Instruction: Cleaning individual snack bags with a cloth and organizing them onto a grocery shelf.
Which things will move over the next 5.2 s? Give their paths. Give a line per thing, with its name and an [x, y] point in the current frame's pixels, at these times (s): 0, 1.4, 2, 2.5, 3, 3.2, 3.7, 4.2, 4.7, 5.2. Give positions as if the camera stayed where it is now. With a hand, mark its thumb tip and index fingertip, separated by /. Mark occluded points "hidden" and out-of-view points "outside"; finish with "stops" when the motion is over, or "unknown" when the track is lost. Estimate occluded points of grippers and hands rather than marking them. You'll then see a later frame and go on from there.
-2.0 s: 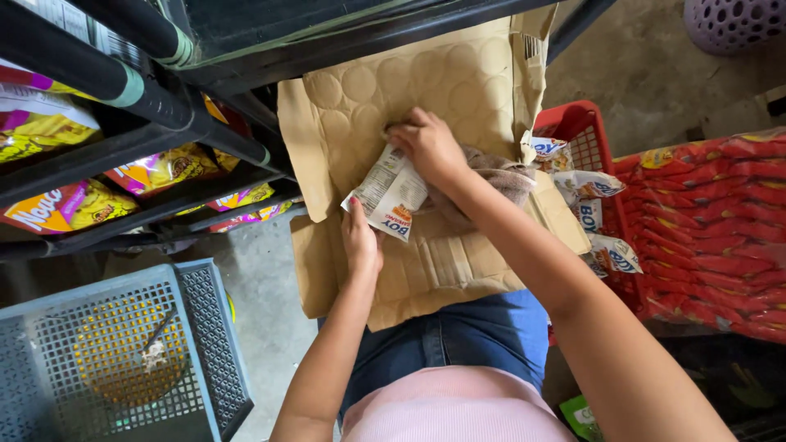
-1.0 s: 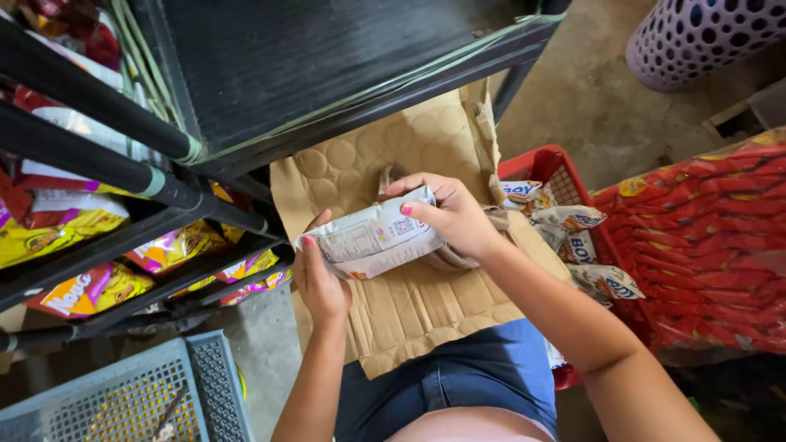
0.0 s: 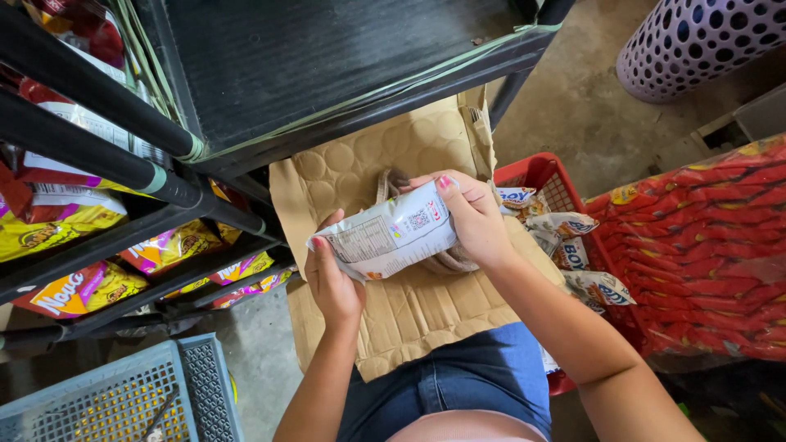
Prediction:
white Boy Bawang nuts bag: [387, 233] [338, 189] [414, 211] [423, 218] [341, 164] [241, 97] outside outside outside outside
left hand: [313, 239]/[336, 215] [359, 230]/[355, 193] [315, 170]/[324, 161] [308, 226]/[311, 200] unknown
right hand: [438, 180]/[413, 181] [391, 294]/[373, 245] [444, 234]/[431, 197] [450, 212]/[448, 194] [423, 216]/[442, 87] [353, 240]/outside unknown

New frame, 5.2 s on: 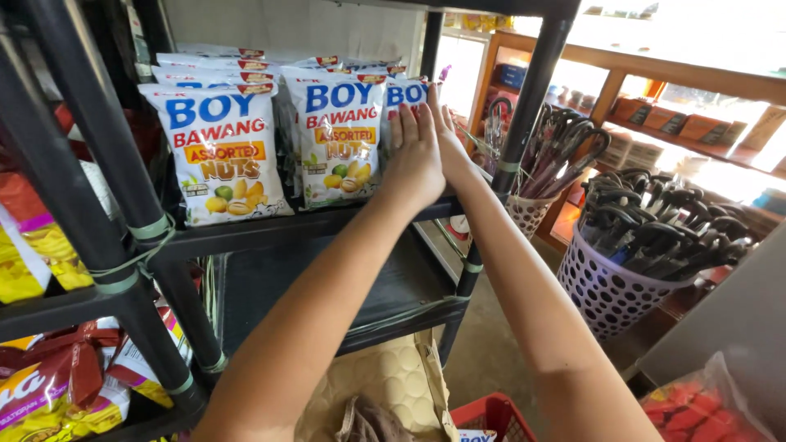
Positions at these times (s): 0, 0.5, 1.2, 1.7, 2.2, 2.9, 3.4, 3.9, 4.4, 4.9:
white Boy Bawang nuts bag: [405, 117] [408, 112] [416, 148] hidden hidden hidden hidden hidden hidden hidden
brown cloth: [372, 422] [372, 422] [372, 422] [372, 422] [372, 422] [372, 422] [372, 422] [372, 422] [372, 422] outside
left hand: [427, 164]/[424, 105] [432, 168]/[427, 110] [489, 277]/[515, 232] [563, 425]/[553, 369] outside outside outside outside outside outside
right hand: [408, 131]/[416, 96] [419, 125]/[430, 81] [479, 231]/[492, 190] [633, 405]/[636, 381] outside outside outside outside outside outside

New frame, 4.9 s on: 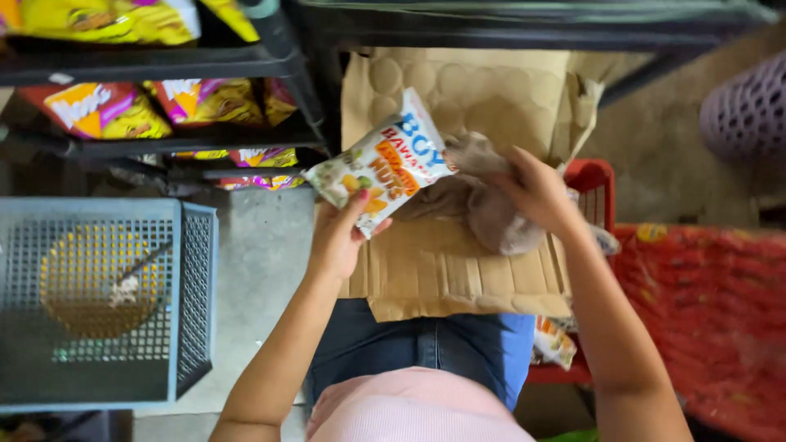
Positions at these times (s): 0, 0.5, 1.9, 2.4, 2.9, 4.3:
white Boy Bawang nuts bag: [383, 165] [393, 185] [378, 225] [398, 217] [386, 207] [390, 215]
brown cloth: [489, 203] [581, 265] [476, 248] [461, 234] [481, 247] [494, 249]
left hand: [364, 195]/[357, 182] [393, 207]/[383, 196] [409, 247]/[379, 212] [397, 237]/[376, 211] [394, 241]/[376, 213] [390, 241]/[364, 210]
right hand: [495, 182]/[509, 167] outside/[760, 216] [382, 203]/[395, 190] [461, 168]/[449, 172] [370, 225]/[385, 218] [410, 190]/[416, 189]

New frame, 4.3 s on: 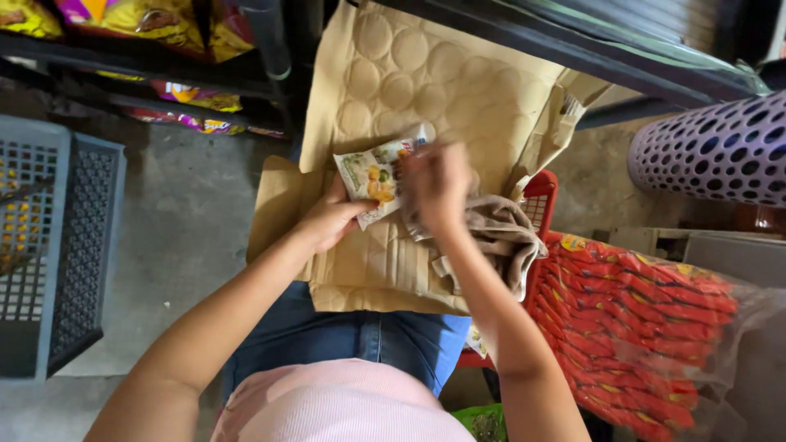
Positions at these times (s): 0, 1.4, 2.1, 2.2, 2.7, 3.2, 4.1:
white Boy Bawang nuts bag: [383, 178] [428, 193] [392, 191] [402, 170] [429, 164] [448, 154] [431, 130]
brown cloth: [489, 233] [489, 241] [498, 224] [497, 227] [523, 216] [535, 221] [511, 191]
left hand: [379, 207]/[354, 167] [442, 159]/[441, 146] [381, 137]/[396, 155] [385, 145]/[399, 165] [414, 136]/[437, 146] [424, 145]/[453, 119] [389, 81]/[429, 59]
right hand: [413, 156]/[419, 156] [457, 171]/[454, 165] [400, 159]/[416, 146] [395, 170]/[402, 161] [454, 121]/[461, 124] [487, 109]/[487, 113] [512, 142]/[518, 127]

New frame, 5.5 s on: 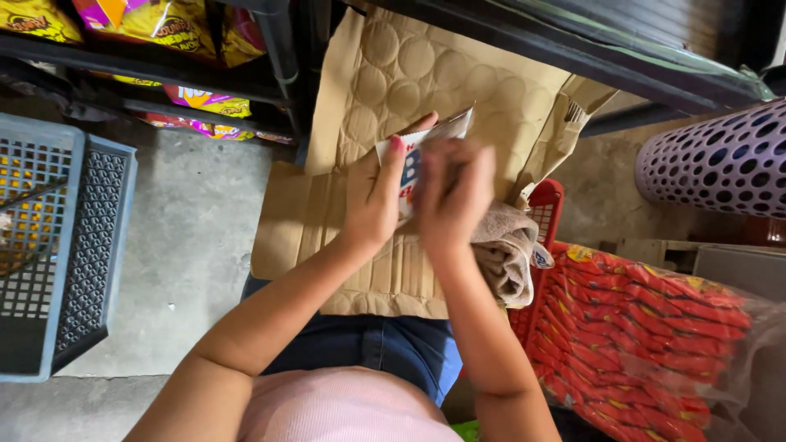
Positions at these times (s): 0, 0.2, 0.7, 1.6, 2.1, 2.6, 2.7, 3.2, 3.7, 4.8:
white Boy Bawang nuts bag: [415, 166] [419, 171] [428, 163] [423, 171] [451, 149] [395, 172] [403, 168] [382, 180] [387, 178] [386, 170]
brown cloth: [501, 246] [503, 244] [507, 237] [499, 243] [462, 227] [502, 224] [493, 225] [492, 221] [491, 218] [481, 230]
left hand: [403, 145]/[433, 118] [408, 149]/[440, 123] [402, 132]/[434, 157] [404, 96]/[426, 81] [408, 194]/[459, 184] [388, 186]/[381, 178] [378, 189]/[378, 187] [391, 204]/[379, 185] [391, 211]/[378, 184] [389, 207]/[377, 176]
right hand: [432, 149]/[440, 150] [451, 139]/[456, 141] [476, 122]/[477, 117] [454, 183]/[440, 171] [476, 162]/[453, 155] [453, 151]/[453, 143] [388, 174]/[399, 162] [393, 148]/[411, 141] [411, 127]/[426, 114] [383, 184]/[398, 177]

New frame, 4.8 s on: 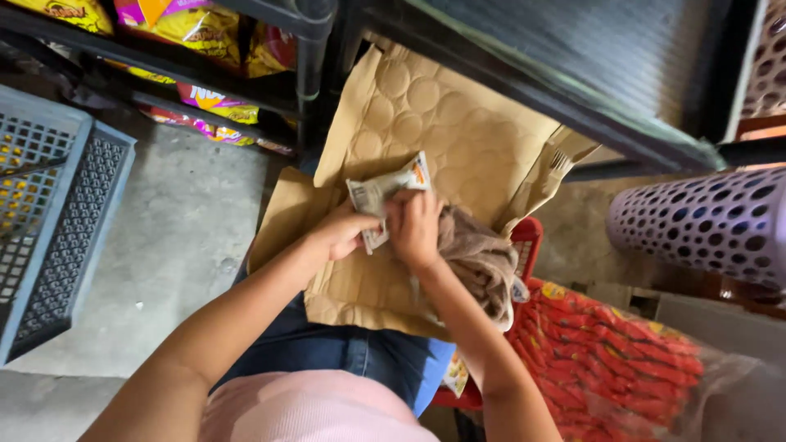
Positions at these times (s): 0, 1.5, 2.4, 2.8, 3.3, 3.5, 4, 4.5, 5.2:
white Boy Bawang nuts bag: [387, 194] [382, 192] [391, 181] [389, 180] [389, 178] [391, 178] [403, 179] [393, 188] [422, 220]
brown cloth: [473, 258] [489, 256] [497, 263] [498, 265] [496, 266] [492, 263] [502, 261] [492, 259] [523, 268]
left hand: [387, 229]/[377, 199] [375, 219]/[377, 191] [370, 172]/[370, 173] [367, 174]/[366, 169] [373, 172]/[370, 163] [376, 174]/[371, 163] [396, 225]/[388, 190] [375, 217]/[374, 184] [412, 220]/[424, 173]
right hand: [384, 206]/[399, 201] [419, 161]/[429, 153] [387, 224]/[395, 219] [396, 215]/[400, 206] [427, 193]/[440, 192] [438, 188]/[453, 192] [394, 186]/[409, 191] [468, 154]/[465, 151] [440, 204]/[451, 169]

